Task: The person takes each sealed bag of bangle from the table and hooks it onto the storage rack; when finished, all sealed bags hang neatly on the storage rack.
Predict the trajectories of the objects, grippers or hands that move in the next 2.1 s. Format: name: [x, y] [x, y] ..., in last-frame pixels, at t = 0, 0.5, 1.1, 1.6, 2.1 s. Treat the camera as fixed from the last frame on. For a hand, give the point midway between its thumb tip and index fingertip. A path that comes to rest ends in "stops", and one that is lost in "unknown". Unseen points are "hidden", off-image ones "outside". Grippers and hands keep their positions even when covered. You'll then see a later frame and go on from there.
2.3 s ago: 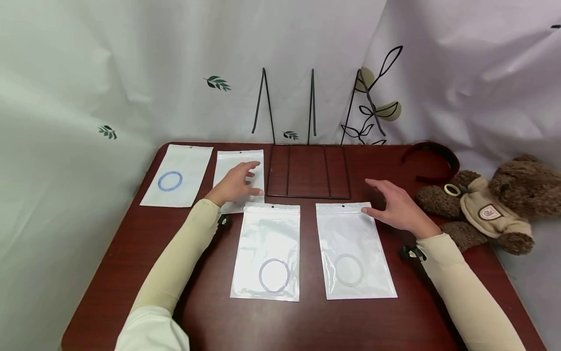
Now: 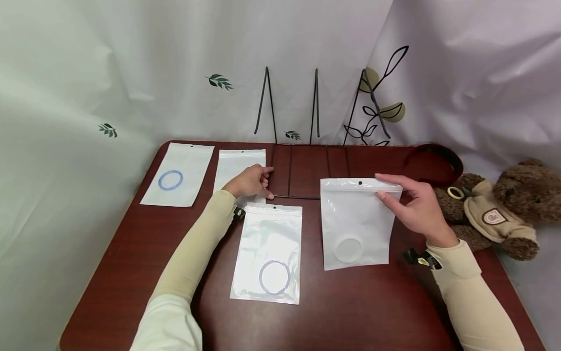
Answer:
sealed bag with white bangle: [359, 223] [370, 189] [377, 169] [371, 154] [365, 131]
right hand: [378, 188] [397, 168] [412, 140] [400, 121] [390, 96]

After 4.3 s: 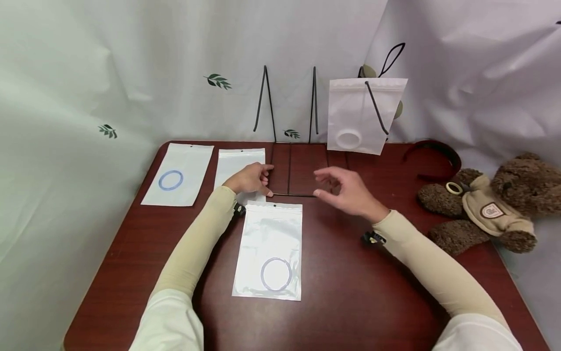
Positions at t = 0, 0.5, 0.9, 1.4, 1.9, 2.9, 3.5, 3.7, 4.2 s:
sealed bag with purple bangle: [269, 250] [269, 250] [272, 250] [284, 240] [295, 225] [312, 167] [312, 148] [311, 143] [311, 126]
right hand: [311, 184] [285, 216] [285, 219] [291, 206] [308, 194] [331, 138] [326, 120] [325, 114] [323, 97]

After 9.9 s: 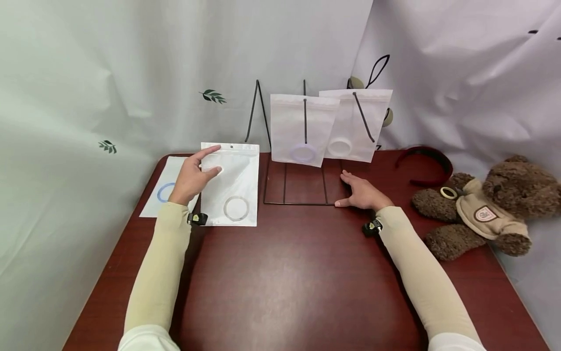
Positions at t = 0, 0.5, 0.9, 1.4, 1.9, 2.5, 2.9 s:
sealed bag with pale brown bangle: [230, 184] [234, 183] [242, 180] [247, 174] [249, 166] [251, 151] [254, 140]
left hand: [214, 156] [216, 157] [222, 161] [222, 154] [227, 145] [230, 124] [233, 112]

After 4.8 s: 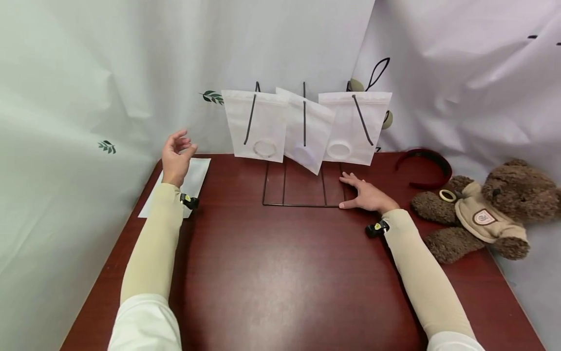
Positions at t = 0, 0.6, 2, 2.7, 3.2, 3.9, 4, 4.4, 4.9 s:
sealed bag with blue bangle: [179, 185] [179, 185] [188, 194] [193, 190] [195, 190] [216, 179] [219, 179] [230, 180] [241, 174]
left hand: [184, 138] [175, 153] [178, 165] [178, 158] [176, 156] [194, 157] [197, 156] [207, 153] [220, 148]

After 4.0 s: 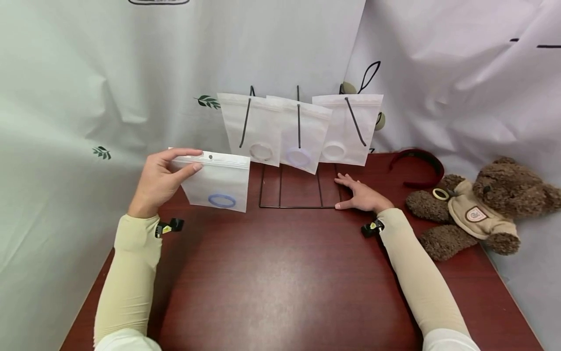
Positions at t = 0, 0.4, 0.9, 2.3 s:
sealed bag with blue bangle: [215, 181] [226, 182] [237, 176] [252, 143]
left hand: [192, 159] [202, 157] [215, 151] [233, 115]

